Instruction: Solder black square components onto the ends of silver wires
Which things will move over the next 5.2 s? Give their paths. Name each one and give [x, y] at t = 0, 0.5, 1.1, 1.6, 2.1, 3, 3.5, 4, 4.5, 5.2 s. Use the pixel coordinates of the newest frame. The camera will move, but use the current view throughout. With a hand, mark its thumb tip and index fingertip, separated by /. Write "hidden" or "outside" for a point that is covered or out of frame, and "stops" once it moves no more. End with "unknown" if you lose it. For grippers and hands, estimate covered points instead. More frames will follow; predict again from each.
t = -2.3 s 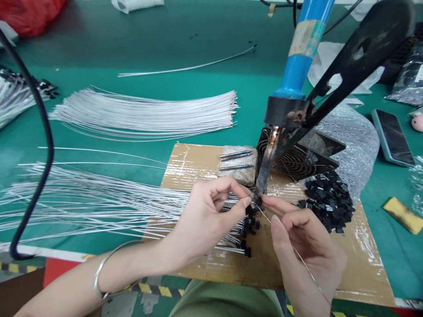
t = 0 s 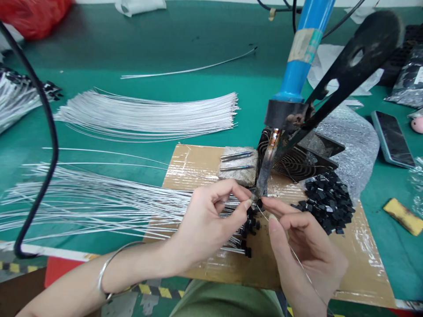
thin solder wire: [295, 254] [293, 259] [292, 259] [291, 259] [290, 259] [368, 254] [358, 245] [356, 244] [352, 245] [275, 292]
pair of silver wires: hidden hidden hidden hidden hidden hidden [154, 132] [142, 133] [141, 130] [132, 181]
left hand: [249, 200]/[250, 208] [251, 201]/[250, 211] [250, 202]/[249, 211] [250, 203]/[249, 212] [250, 203]/[250, 213] [204, 175]/[212, 176] [200, 132]/[196, 134] [183, 124]/[181, 130] [194, 118]/[192, 123] [216, 217]/[206, 224]
right hand: [269, 219]/[272, 234] [269, 219]/[270, 233] [266, 220]/[268, 231] [266, 219]/[268, 229] [265, 218]/[268, 228] [394, 247]/[347, 227] [385, 241]/[340, 227] [377, 239]/[337, 228] [374, 241]/[336, 231] [258, 272]/[261, 228]

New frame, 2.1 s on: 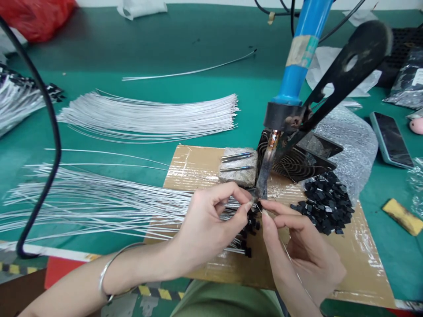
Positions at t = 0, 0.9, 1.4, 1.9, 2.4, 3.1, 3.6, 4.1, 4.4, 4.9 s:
thin solder wire: [290, 258] [367, 254] [357, 245] [355, 244] [351, 245] [275, 291] [281, 272] [281, 269] [278, 271] [302, 234]
pair of silver wires: hidden hidden [155, 133] [144, 135] [142, 131] [134, 182] [148, 186] [157, 197] [159, 197] [158, 193]
left hand: [250, 204]/[250, 213] [205, 175]/[212, 177] [201, 134]/[197, 135] [184, 125]/[182, 132] [194, 119]/[193, 124] [217, 217]/[207, 224] [229, 218]/[220, 228] [213, 190]/[210, 206] [242, 238]/[246, 241] [254, 230]/[238, 233]
right hand: [265, 218]/[267, 227] [393, 247]/[346, 227] [383, 241]/[340, 228] [375, 239]/[337, 228] [373, 241]/[335, 231] [258, 272]/[261, 228] [261, 248]/[251, 232] [260, 235]/[258, 255] [257, 236]/[254, 253] [324, 223]/[282, 222]

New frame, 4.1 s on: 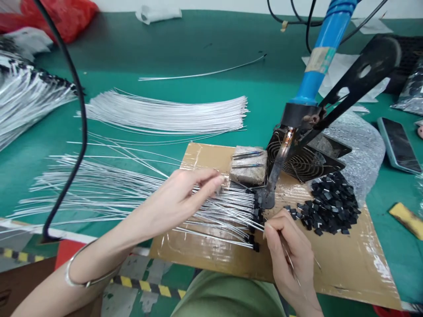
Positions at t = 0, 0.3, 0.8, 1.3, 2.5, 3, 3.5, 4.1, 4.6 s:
thin solder wire: [290, 260] [286, 261] [309, 228] [301, 255] [301, 250] [302, 249] [304, 248] stops
left hand: [226, 184]/[221, 199] [252, 229]/[255, 233] [265, 222]/[248, 224] [261, 214]/[252, 228] [265, 215]/[256, 226] [263, 218]/[256, 231] [263, 215]/[257, 227] [259, 215]/[254, 225] [262, 212]/[256, 221]
right hand: [268, 228]/[266, 246] [266, 229]/[263, 245] [331, 219]/[290, 217] [268, 222]/[264, 225] [270, 224]/[262, 220] [269, 223]/[262, 227] [270, 221]/[261, 223] [270, 218]/[261, 220] [274, 216]/[262, 215]

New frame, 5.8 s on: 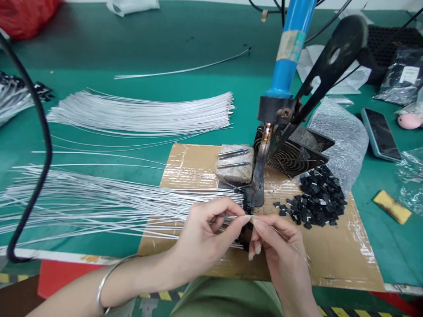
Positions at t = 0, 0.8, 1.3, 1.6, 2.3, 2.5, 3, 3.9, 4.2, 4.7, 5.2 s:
thin solder wire: [291, 247] [289, 251] [316, 258] [315, 263] [297, 243] [296, 243] [293, 246] [279, 223] [288, 250] [287, 246] [291, 244]
pair of silver wires: [156, 197] [156, 197] [156, 197] [157, 198] [158, 196] [157, 196] [159, 196] [160, 194] [160, 193] [162, 191] [162, 190]
black square component: hidden [283, 212] [284, 212] [283, 210] [258, 214] [256, 215] [254, 216] [255, 207] [254, 204] [253, 198] [254, 194]
left hand: [246, 216]/[243, 227] [245, 214]/[243, 225] [246, 211]/[244, 214] [248, 212]/[247, 219] [247, 210]/[245, 218] [245, 211]/[244, 220] [249, 214]/[247, 222] [248, 204]/[244, 213] [246, 202]/[244, 209] [246, 196]/[244, 204] [249, 192]/[246, 199]
right hand: [255, 222]/[252, 226] [255, 220]/[250, 222] [285, 219]/[287, 213] [287, 214]/[286, 215] [261, 209]/[260, 209] [258, 210]/[257, 212] [258, 209]/[255, 214] [286, 219]/[283, 243] [271, 220]/[271, 233] [265, 216]/[270, 228] [266, 211]/[272, 224]

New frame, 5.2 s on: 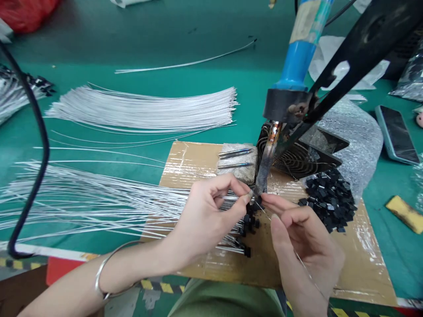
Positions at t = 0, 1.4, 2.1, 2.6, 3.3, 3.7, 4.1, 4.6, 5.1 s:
thin solder wire: [297, 256] [295, 259] [295, 261] [294, 263] [294, 262] [294, 264] [290, 264] stops
right hand: [270, 217]/[276, 232] [272, 218]/[274, 234] [270, 218]/[271, 231] [268, 220]/[271, 231] [266, 220]/[269, 229] [265, 221]/[269, 229] [265, 219]/[268, 228] [263, 220]/[267, 227] [260, 221]/[265, 226]

